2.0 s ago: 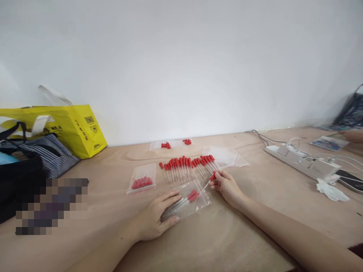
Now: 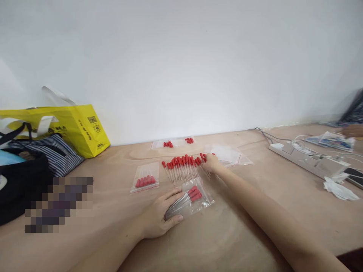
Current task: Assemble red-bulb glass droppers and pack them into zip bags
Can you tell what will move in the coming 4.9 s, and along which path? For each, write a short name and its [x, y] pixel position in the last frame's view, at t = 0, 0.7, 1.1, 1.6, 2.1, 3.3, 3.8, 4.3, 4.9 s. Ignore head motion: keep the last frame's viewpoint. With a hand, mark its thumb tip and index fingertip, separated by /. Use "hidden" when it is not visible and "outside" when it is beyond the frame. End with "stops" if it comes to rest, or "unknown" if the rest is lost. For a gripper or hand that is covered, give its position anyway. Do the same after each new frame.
red-bulb glass dropper: [205, 163] [215, 179] [201, 193] [193, 206] hidden hidden hidden hidden hidden
red-bulb glass dropper: hidden hidden hidden hidden hidden [214, 182] [201, 199] [193, 203] [189, 204]
right hand: [203, 165]/[203, 162] [213, 171]/[218, 167] [209, 190]/[207, 187] [207, 206]/[207, 200] [204, 180]/[206, 181] [220, 165]/[221, 171] [211, 193]/[213, 190] [207, 199]/[205, 194] [202, 200]/[204, 198]

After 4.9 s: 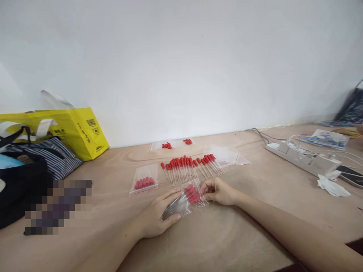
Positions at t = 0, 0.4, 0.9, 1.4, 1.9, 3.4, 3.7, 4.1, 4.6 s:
clear zip bag: [184, 199] [186, 200] [186, 199] [186, 201] [186, 199] [179, 200] [177, 195] stops
red-bulb glass dropper: hidden hidden [211, 164] [212, 159] [219, 173] hidden hidden hidden hidden
left hand: [178, 216]/[183, 193] [178, 217]/[182, 192] [177, 217]/[182, 193] [177, 218]/[183, 194] [177, 216]/[182, 194] [176, 208]/[180, 195] [180, 219]/[184, 199] [168, 221]/[173, 217] [165, 217]/[170, 215]
right hand: [200, 200]/[202, 198] [201, 199]/[205, 200] [206, 158]/[209, 158] [207, 150]/[208, 155] [214, 161]/[214, 161] [201, 201]/[193, 201] [199, 204]/[192, 204] [197, 207]/[194, 206] [193, 201]/[195, 204]

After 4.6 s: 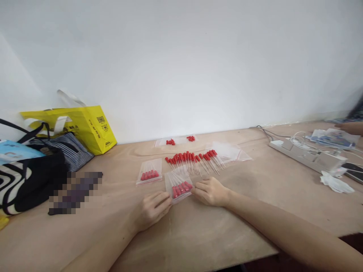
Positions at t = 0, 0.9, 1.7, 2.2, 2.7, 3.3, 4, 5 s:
clear zip bag: [179, 184] [178, 182] [176, 179] [177, 184] [174, 192] [145, 169] [141, 169] [141, 169]
clear zip bag: hidden hidden hidden hidden hidden hidden [227, 152] [215, 142]
left hand: [168, 204]/[173, 204] [176, 196]/[179, 198] [178, 194]/[181, 195] [170, 198]/[165, 203] [173, 197]/[169, 192] [142, 168]/[142, 165] [170, 190]/[175, 185] [168, 185]/[170, 174]
right hand: [195, 192]/[196, 195] [193, 191]/[196, 193] [184, 192]/[188, 196] [185, 195]/[194, 195] [184, 211]/[190, 205] [192, 185]/[194, 186] [227, 155]/[236, 153] [216, 139]/[217, 141]

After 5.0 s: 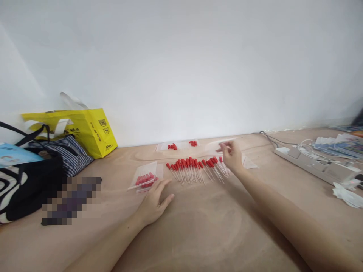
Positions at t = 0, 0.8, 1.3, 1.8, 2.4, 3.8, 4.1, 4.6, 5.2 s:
clear zip bag: [220, 148] [195, 204] [189, 208] [182, 213] [182, 213] [183, 204] [183, 205] [183, 205] [185, 203]
red-bulb glass dropper: hidden hidden hidden hidden hidden [205, 171] [204, 167] [206, 163] [197, 190]
left hand: [171, 193]/[173, 181] [182, 219]/[186, 209] [187, 221]/[193, 198] [185, 227]/[189, 206] [186, 224]/[194, 202] [184, 219]/[184, 191] [183, 220]/[184, 191] [183, 218]/[185, 191] [185, 216]/[185, 189]
right hand: [221, 146]/[222, 147] [202, 188]/[202, 181] [209, 209]/[208, 206] [206, 219]/[198, 208] [206, 220]/[199, 210] [199, 164]/[199, 165] [195, 160]/[196, 162] [210, 149]/[209, 152] [206, 179]/[208, 182]

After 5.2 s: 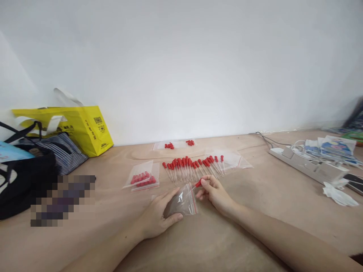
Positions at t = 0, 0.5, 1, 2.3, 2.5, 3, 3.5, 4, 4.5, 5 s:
red-bulb glass dropper: [192, 190] [185, 200] [183, 204] [183, 202] [182, 201] hidden hidden hidden hidden hidden
red-bulb glass dropper: hidden hidden [204, 170] [204, 184] [193, 196] [184, 203] hidden hidden hidden hidden
red-bulb glass dropper: hidden hidden hidden hidden hidden hidden [207, 168] [210, 179] [194, 197] [184, 206]
right hand: [200, 178]/[203, 181] [194, 198]/[194, 196] [203, 169]/[201, 171] [210, 174]/[213, 174] [201, 188]/[203, 186] [202, 176]/[200, 174] [203, 167]/[203, 157] [209, 175]/[214, 169] [200, 197]/[205, 191] [198, 190]/[200, 189]

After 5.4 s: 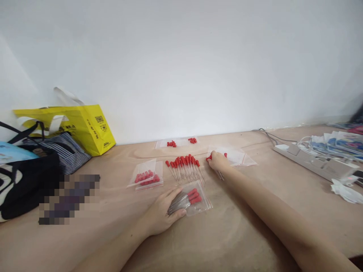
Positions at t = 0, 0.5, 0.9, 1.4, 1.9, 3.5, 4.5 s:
red-bulb glass dropper: [215, 166] [215, 180] [206, 189] [191, 204] hidden hidden hidden
right hand: [210, 160]/[211, 158] [218, 162]/[217, 162] [211, 175]/[214, 176] [206, 203]/[201, 201] [202, 203]/[204, 200] [214, 157]/[217, 156] [214, 156]/[217, 157]

